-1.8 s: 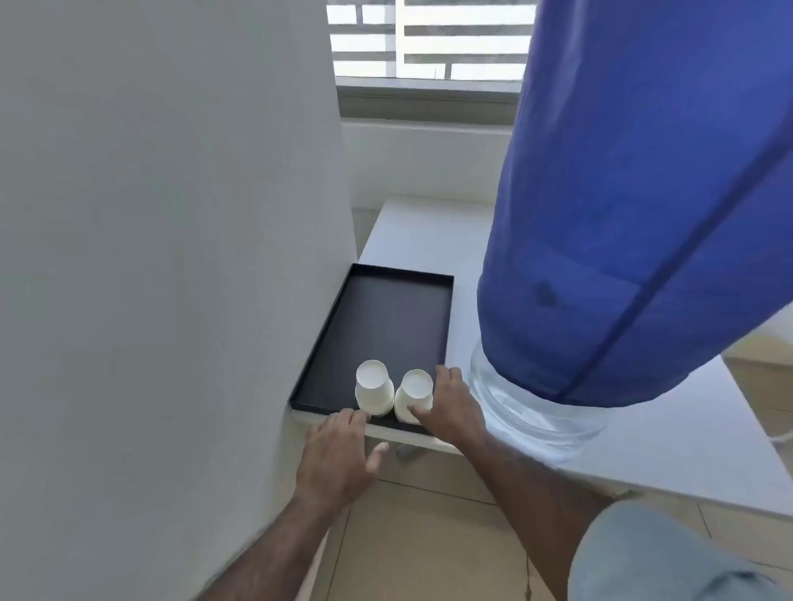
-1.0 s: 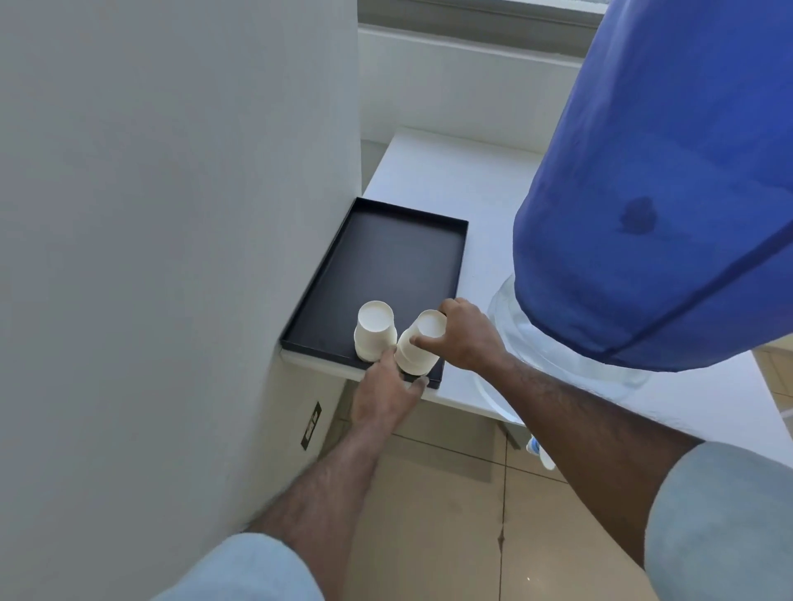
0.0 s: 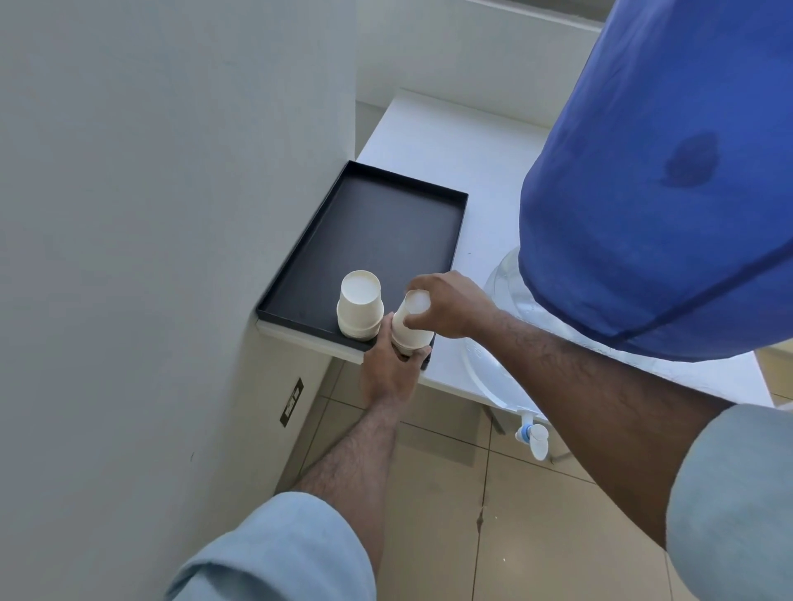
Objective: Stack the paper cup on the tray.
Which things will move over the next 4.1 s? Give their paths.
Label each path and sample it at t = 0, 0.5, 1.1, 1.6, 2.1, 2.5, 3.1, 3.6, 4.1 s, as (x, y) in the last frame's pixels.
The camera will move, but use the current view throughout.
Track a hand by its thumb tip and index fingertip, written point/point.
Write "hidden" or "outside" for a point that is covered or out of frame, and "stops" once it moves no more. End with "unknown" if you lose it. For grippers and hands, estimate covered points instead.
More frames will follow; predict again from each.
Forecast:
stack of white paper cups: (411, 322) (411, 327) (410, 328) (408, 330) (414, 317) (416, 307) (426, 325) (421, 379) (417, 424)
left hand: (429, 345)/(397, 312) (420, 353)/(398, 319) (423, 352)/(395, 319) (418, 349)/(389, 319) (419, 346)/(398, 321) (419, 336)/(398, 322) (443, 341)/(401, 315) (448, 404)/(407, 355) (446, 446)/(416, 410)
right hand: (405, 314)/(407, 292) (402, 327)/(404, 304) (409, 329)/(403, 304) (409, 337)/(397, 307) (412, 308)/(421, 267) (401, 301)/(432, 293) (424, 283)/(432, 303) (439, 338)/(432, 360) (463, 358)/(455, 375)

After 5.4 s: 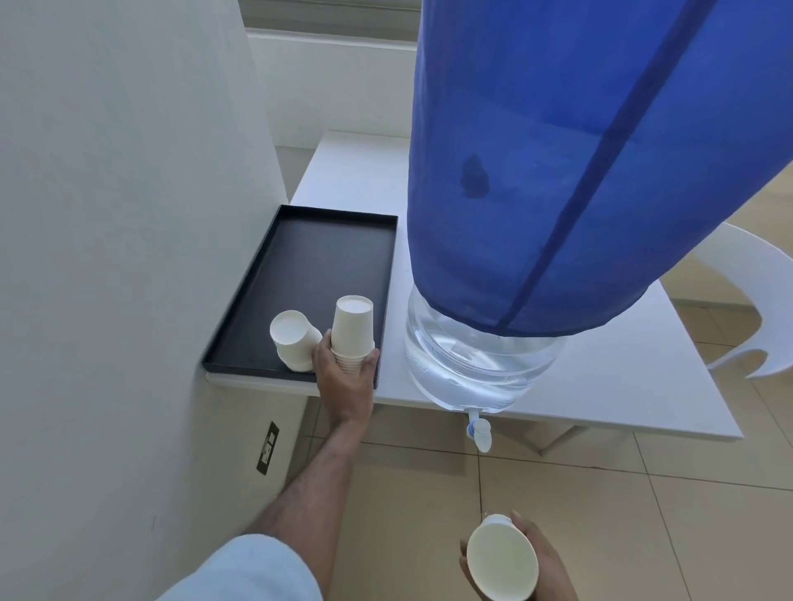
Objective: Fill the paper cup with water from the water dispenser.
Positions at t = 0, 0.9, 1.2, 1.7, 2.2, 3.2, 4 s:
single white paper cup: (502, 559) (500, 530) (494, 518) (464, 509) (491, 480) (474, 450) (477, 451)
left hand: (376, 354)/(334, 335) (379, 367)/(331, 351) (445, 467)/(437, 461) (448, 470)/(471, 480) (490, 458)/(465, 422) (490, 414)/(487, 427) (493, 418)/(491, 427)
right hand: (502, 507)/(484, 529) (507, 500)/(489, 508) (491, 497)/(477, 501) (487, 514)/(475, 488) (465, 503)/(488, 468) (458, 473)/(478, 436) (459, 474)/(481, 437)

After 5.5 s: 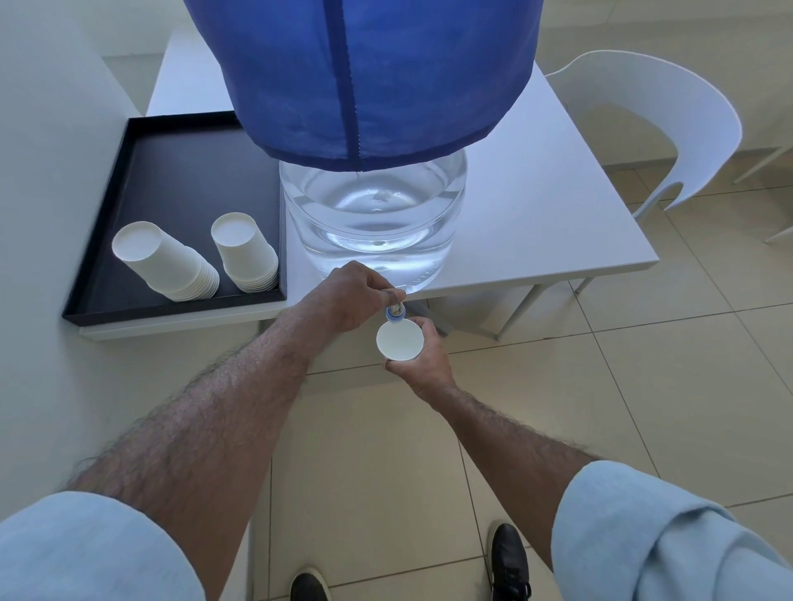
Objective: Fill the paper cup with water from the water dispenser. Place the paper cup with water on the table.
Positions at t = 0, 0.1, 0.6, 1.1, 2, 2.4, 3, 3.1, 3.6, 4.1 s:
single white paper cup: (400, 340) (400, 340) (400, 339) (399, 337) (400, 332) (409, 333) (479, 319) (499, 305) (539, 222) (514, 222)
left hand: (405, 290)/(403, 303) (405, 291)/(403, 303) (406, 291)/(403, 302) (406, 290)/(402, 302) (401, 292)/(399, 310) (396, 328)/(401, 324) (358, 407)/(346, 374) (358, 409)/(344, 377) (348, 362)/(335, 330) (326, 325)/(312, 294)
right hand: (383, 364)/(403, 326) (382, 365)/(402, 326) (383, 364)/(402, 325) (384, 361)/(402, 322) (378, 354)/(401, 318) (379, 350)/(403, 316) (453, 340)/(482, 306) (472, 324)/(503, 292) (509, 234)/(548, 211) (487, 231)/(523, 211)

